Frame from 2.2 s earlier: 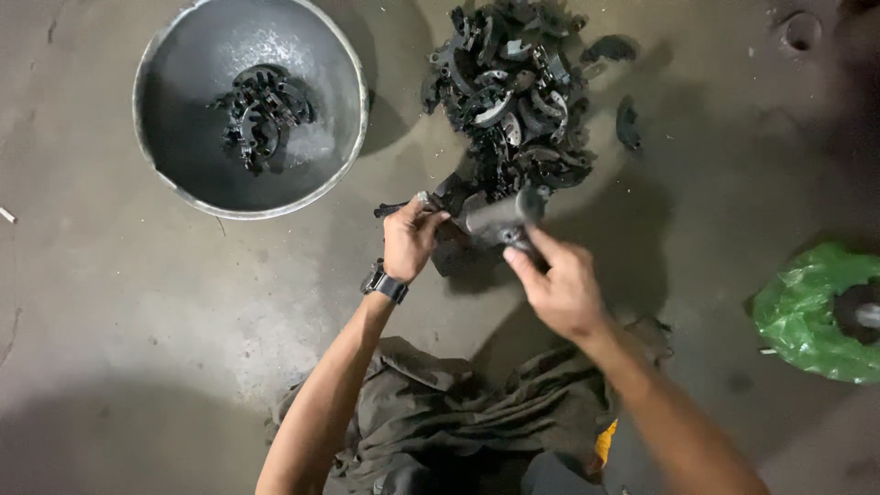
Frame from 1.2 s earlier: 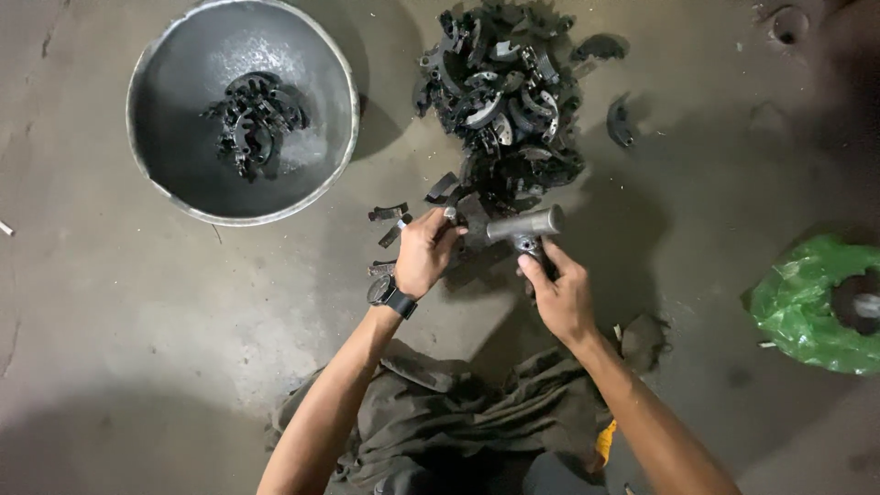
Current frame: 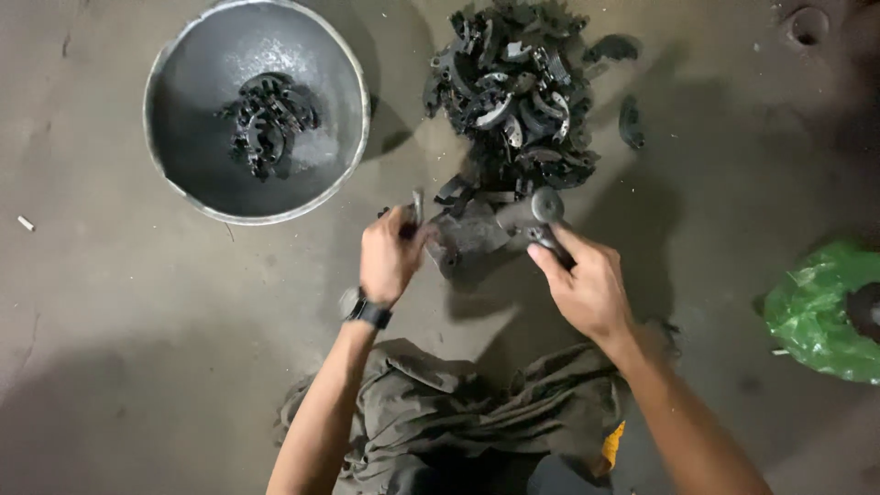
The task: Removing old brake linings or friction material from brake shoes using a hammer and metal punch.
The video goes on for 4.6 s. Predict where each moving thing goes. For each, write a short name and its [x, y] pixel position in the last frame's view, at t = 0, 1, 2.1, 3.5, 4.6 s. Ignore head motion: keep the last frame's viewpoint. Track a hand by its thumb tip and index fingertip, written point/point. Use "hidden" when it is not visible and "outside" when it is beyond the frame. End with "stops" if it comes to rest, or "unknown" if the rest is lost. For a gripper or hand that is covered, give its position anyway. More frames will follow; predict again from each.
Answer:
steel hammer: [538, 227] [543, 260] [605, 167] [476, 237] [507, 252]
metal punch: [417, 210] [351, 285] stops
rusty curved brake shoe: [440, 250] [336, 230] [304, 149] stops
dark curved brake shoe: hidden hidden [458, 77] [444, 236] [213, 126]
left hand: [427, 231]/[409, 231] [350, 224]/[354, 218] [474, 110]/[479, 93] [451, 253]/[439, 246] [435, 171]/[420, 163]
right hand: [534, 250]/[541, 229] [541, 277]/[546, 276] [606, 177]/[607, 165] [478, 262]/[495, 248] [504, 277]/[510, 280]

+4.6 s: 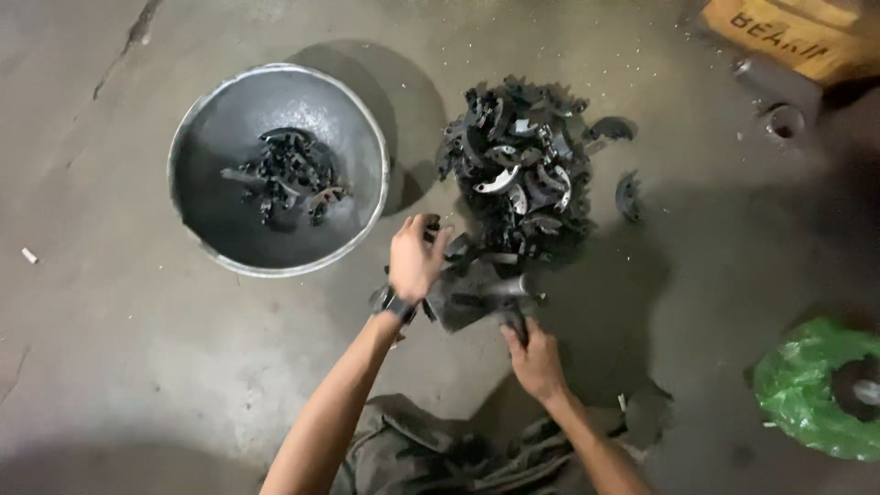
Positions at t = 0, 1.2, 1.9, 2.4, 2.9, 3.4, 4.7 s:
steel hammer: [512, 305] [498, 342] [479, 298] [487, 293] [495, 291] [501, 273] [479, 291]
gray curved brake shoe: [432, 228] [431, 293] [442, 293] stops
left hand: [449, 227]/[434, 218] [431, 309]/[430, 291] [446, 305]/[435, 294] [448, 307]/[435, 300] [445, 309]/[428, 306] [442, 304]/[426, 300] [455, 311]/[444, 296]
right hand: [508, 330]/[513, 332] [502, 368]/[514, 359] [483, 326]/[498, 308] [493, 314]/[509, 316] [496, 316]/[514, 314] [503, 307]/[511, 305] [484, 316]/[502, 312]

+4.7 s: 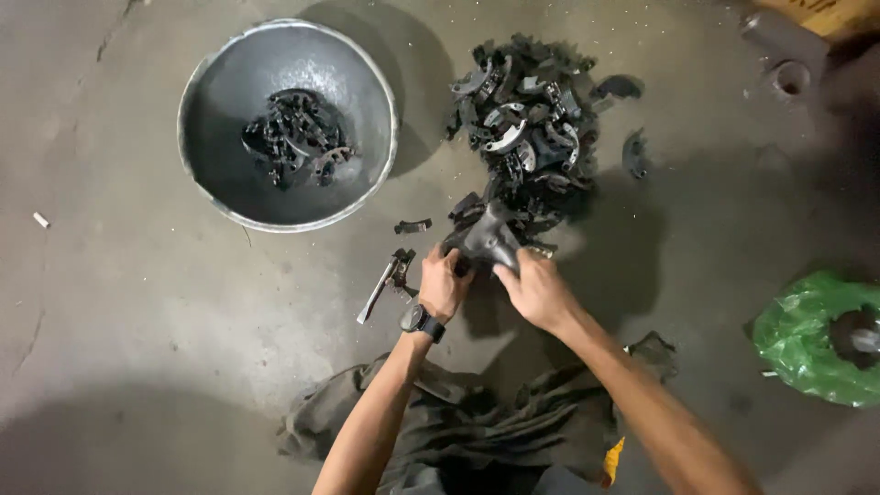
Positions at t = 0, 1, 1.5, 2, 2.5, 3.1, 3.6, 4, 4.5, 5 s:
steel hammer: [496, 243] [555, 282] [548, 269] [519, 258] [497, 253] [544, 243] [529, 259] stops
metal punch: [380, 287] [380, 287] [380, 287] [380, 287] [380, 287] [380, 287] [384, 276] [403, 249] [476, 222] [487, 227]
left hand: [470, 267]/[460, 252] [470, 278]/[463, 259] [468, 273]/[462, 257] [467, 276]/[461, 259] [465, 278]/[458, 263] [470, 293]/[439, 227] [380, 292]/[362, 273] [405, 274]/[400, 257] [477, 238]/[473, 225] [478, 243]/[475, 235]
right hand: [502, 267]/[519, 264] [528, 288]/[536, 286] [530, 272]/[537, 269] [511, 273]/[518, 271] [505, 272]/[511, 273] [537, 265]/[542, 276] [522, 279]/[535, 286] stops

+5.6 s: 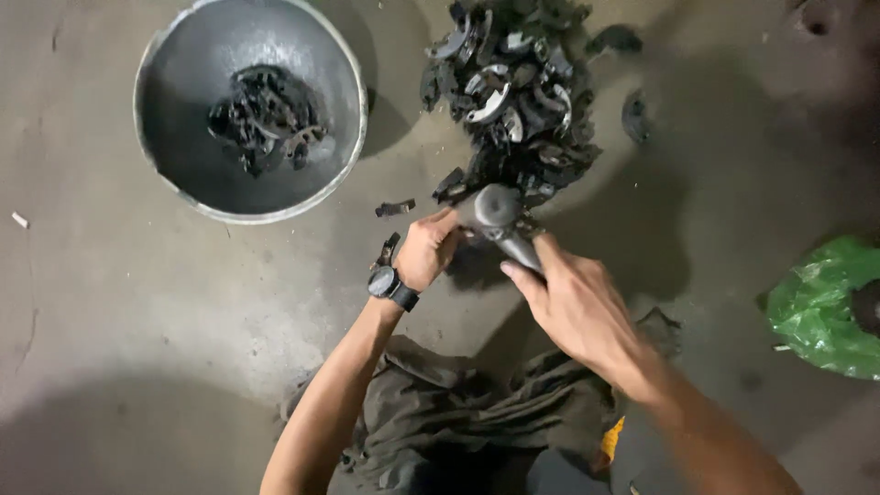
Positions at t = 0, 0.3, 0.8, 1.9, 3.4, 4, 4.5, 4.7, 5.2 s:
steel hammer: [505, 227] [501, 229] [508, 223] [518, 239] [520, 230] [520, 228] [517, 242] [515, 238] [523, 234]
metal punch: [439, 207] [431, 204] [417, 199] [443, 218] hidden [401, 209] [378, 245] [353, 244] [353, 244]
left hand: [462, 236]/[454, 232] [455, 236]/[458, 228] [441, 222]/[438, 216] [453, 228]/[444, 225] [464, 244]/[467, 223] [437, 217]/[428, 220] [391, 257]/[383, 250] [441, 267]/[416, 246] [434, 272]/[435, 267]
right hand: [510, 270]/[535, 258] [510, 269]/[532, 254] [506, 260]/[520, 257] [518, 270]/[528, 282] [521, 270]/[541, 261] [520, 265]/[538, 267] [517, 270]/[533, 282] [515, 268]/[529, 275] [517, 263]/[529, 271]

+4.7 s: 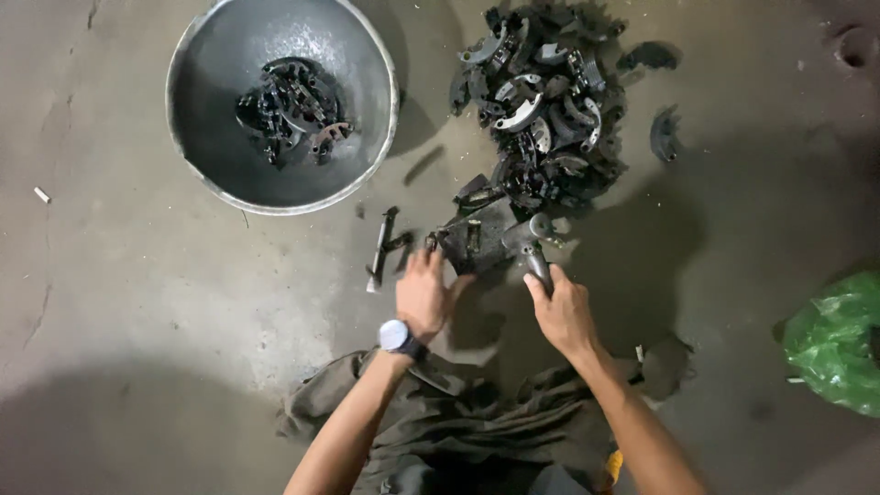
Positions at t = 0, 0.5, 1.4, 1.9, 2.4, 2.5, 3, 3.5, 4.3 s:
steel hammer: [532, 249] [539, 246] [505, 263] [526, 258] [530, 261] [581, 239] [625, 233] [590, 230] [510, 247]
metal punch: [381, 249] [381, 249] [381, 249] [375, 246] [401, 238] [430, 214] [404, 178] stops
gray curved brake shoe: [452, 247] [454, 250] [377, 259] [300, 121] stops
black curved brake shoe: hidden hidden hidden hidden hidden hidden [488, 177] [474, 202] [461, 238]
left hand: [455, 272]/[432, 250] [448, 277]/[449, 272] [385, 251]/[389, 251] [369, 251]/[360, 244] [399, 253]/[382, 244] [422, 234]/[406, 220] [500, 190]/[485, 186] [451, 233]/[452, 226] [476, 262]/[464, 255]
right hand: [530, 278]/[543, 287] [532, 274]/[542, 283] [505, 289]/[515, 295] [519, 285]/[522, 301] [533, 286]/[534, 289] [572, 265]/[569, 271] [606, 252]/[627, 255] [578, 258]/[596, 259] [514, 280]/[526, 272]

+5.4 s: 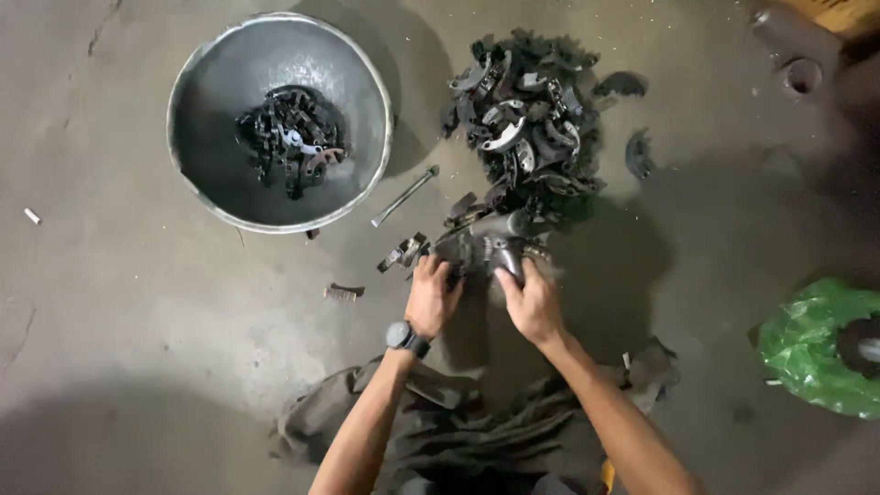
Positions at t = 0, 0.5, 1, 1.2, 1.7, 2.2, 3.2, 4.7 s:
steel hammer: [503, 245] [523, 270] [498, 262] [498, 276] [536, 273] [509, 270] [506, 250] [487, 251]
black curved brake shoe: [454, 256] [324, 195] hidden hidden hidden hidden hidden hidden
dark curved brake shoe: hidden hidden [437, 136] [431, 126] [447, 237] [456, 266] [454, 261] [447, 252]
left hand: [458, 285]/[445, 274] [355, 237]/[340, 208] [449, 153]/[429, 135] [442, 138]/[425, 125] [447, 244]/[425, 230] [474, 293]/[457, 271] [465, 289]/[459, 268] [458, 266]/[444, 256]
right hand: [500, 274]/[512, 271] [515, 297]/[524, 309] [491, 284]/[506, 275] [485, 291]/[504, 282] [528, 303]/[544, 298] [508, 300]/[521, 305] [506, 283]/[513, 275] [497, 278]/[515, 273]

